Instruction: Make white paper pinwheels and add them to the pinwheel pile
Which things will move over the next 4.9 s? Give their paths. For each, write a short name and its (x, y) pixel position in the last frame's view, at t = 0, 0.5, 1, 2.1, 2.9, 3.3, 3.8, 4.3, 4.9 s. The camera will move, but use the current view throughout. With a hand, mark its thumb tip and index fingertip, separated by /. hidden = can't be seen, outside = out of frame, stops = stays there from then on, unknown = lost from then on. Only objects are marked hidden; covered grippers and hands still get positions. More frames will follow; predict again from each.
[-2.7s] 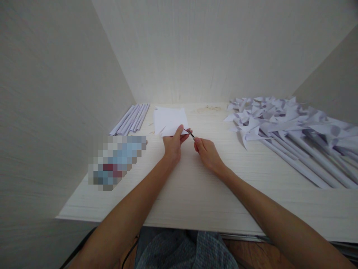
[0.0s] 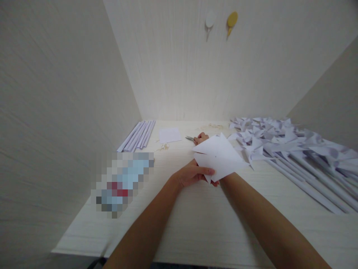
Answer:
white paper square for a pinwheel: (217, 157) (216, 156) (191, 141) (193, 142) (200, 140) (200, 140) (206, 140) (205, 143) (199, 140)
left hand: (216, 173)/(219, 167) (216, 171)/(218, 165) (201, 150)/(201, 146) (203, 151)/(199, 146) (209, 152)/(205, 147) (207, 150)/(203, 148) (199, 146)/(198, 147) (211, 154)/(206, 150) (205, 149)/(201, 148)

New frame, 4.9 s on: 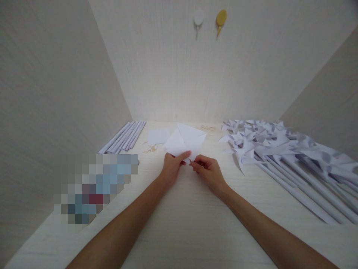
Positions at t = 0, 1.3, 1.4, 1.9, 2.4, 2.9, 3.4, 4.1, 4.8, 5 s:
white paper square for a pinwheel: (185, 142) (188, 142) (188, 142) (194, 139) (193, 140) (194, 141) (195, 142) (197, 142) (189, 144) (195, 150)
left hand: (191, 152)/(187, 151) (195, 154)/(191, 151) (192, 152)/(189, 150) (190, 150)/(188, 152) (194, 154)/(192, 155) (195, 155)/(192, 156) (197, 157)/(194, 159) (198, 157)/(193, 162) (186, 148)/(184, 149) (194, 156)/(191, 160)
right hand: (190, 164)/(190, 165) (189, 163)/(189, 166) (189, 164)/(189, 167) (205, 151)/(208, 156) (189, 162)/(191, 168) (190, 165)/(191, 169) (190, 163)/(190, 168) (189, 164)/(188, 169) (203, 153)/(206, 159) (211, 149)/(213, 155)

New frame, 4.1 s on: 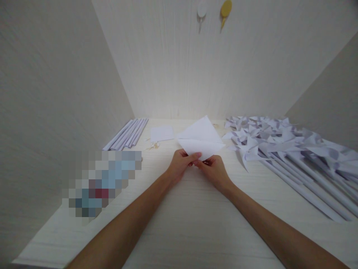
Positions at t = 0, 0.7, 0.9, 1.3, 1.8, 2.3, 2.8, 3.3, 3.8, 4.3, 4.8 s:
white paper square for a pinwheel: (200, 139) (193, 141) (198, 146) (197, 142) (192, 141) stops
left hand: (202, 154)/(196, 158) (189, 145)/(188, 145) (198, 153)/(195, 157) (198, 151)/(195, 153) (196, 149)/(194, 146) (196, 150)/(194, 149) (197, 151)/(195, 150) (197, 150)/(195, 150) (196, 149)/(193, 143) stops
right hand: (193, 161)/(192, 166) (207, 149)/(210, 155) (215, 145)/(217, 152) (199, 154)/(201, 162) (195, 161)/(196, 165) (194, 160)/(195, 166) (195, 159)/(196, 165) (193, 160)/(194, 166) (192, 164)/(192, 166) (192, 166)/(193, 167) (192, 162)/(196, 168)

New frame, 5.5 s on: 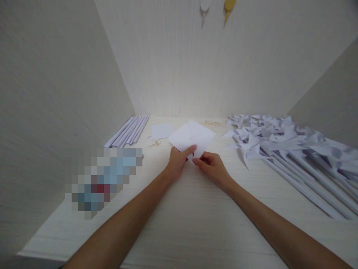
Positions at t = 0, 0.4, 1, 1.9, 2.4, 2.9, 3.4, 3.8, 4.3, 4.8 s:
white paper square for a pinwheel: (191, 138) (191, 138) (191, 139) (187, 137) (192, 139) (191, 141) (197, 145) (199, 148) (199, 153) (198, 153)
left hand: (196, 146)/(193, 142) (196, 146)/(193, 142) (197, 146)/(194, 143) (193, 144)/(189, 143) (197, 146)/(194, 142) (189, 141)/(186, 138) (198, 147)/(195, 145) (196, 150)/(196, 149) (198, 155)/(197, 151) (197, 154)/(195, 148)
right hand: (193, 160)/(196, 165) (193, 162)/(195, 164) (193, 161)/(195, 165) (192, 163)/(195, 165) (200, 159)/(196, 156) (196, 159)/(194, 157) (202, 151)/(203, 153) (203, 150)/(205, 153) (202, 153)/(205, 155) (202, 154)/(206, 147)

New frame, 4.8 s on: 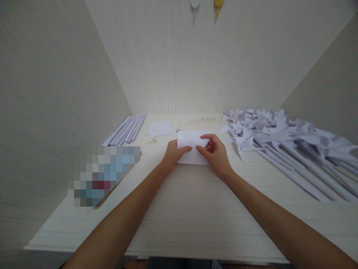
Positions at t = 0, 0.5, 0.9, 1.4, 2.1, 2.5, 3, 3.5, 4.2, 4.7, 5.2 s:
white paper square for a pinwheel: (194, 147) (195, 148) (195, 156) (196, 157) (191, 146) (187, 143) (189, 144) (193, 145) stops
left hand: (193, 148)/(191, 143) (195, 150)/(193, 145) (191, 150)/(193, 148) (195, 160)/(195, 154) (189, 145)/(186, 142) (186, 142)/(184, 139) (189, 144)/(186, 142) (194, 147)/(190, 145) stops
right hand: (197, 147)/(201, 141) (197, 148)/(207, 137) (198, 154)/(202, 140) (198, 158)/(199, 141) (207, 145)/(208, 133) (201, 151)/(203, 127) (197, 150)/(199, 150) (197, 147)/(198, 150) (197, 146)/(198, 150) stops

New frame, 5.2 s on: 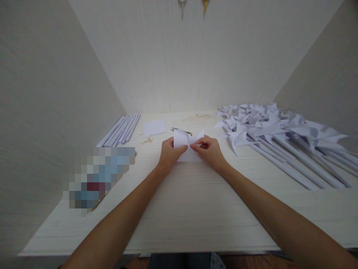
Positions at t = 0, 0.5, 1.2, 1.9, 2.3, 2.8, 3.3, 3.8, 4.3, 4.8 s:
white paper square for a pinwheel: (188, 145) (188, 143) (190, 154) (191, 154) (188, 146) (184, 142) (184, 142) (188, 143) stops
left hand: (188, 146)/(186, 142) (188, 144)/(185, 141) (187, 153)/(187, 138) (189, 156)/(189, 141) (186, 148)/(181, 137) (182, 142)/(176, 134) (182, 142)/(177, 135) (189, 144)/(183, 137) stops
right hand: (191, 145)/(195, 148) (191, 145)/(201, 130) (193, 154)/(194, 134) (193, 155)/(194, 135) (195, 146)/(198, 130) (191, 151)/(189, 149) (191, 151)/(191, 148) (190, 144)/(193, 146) stops

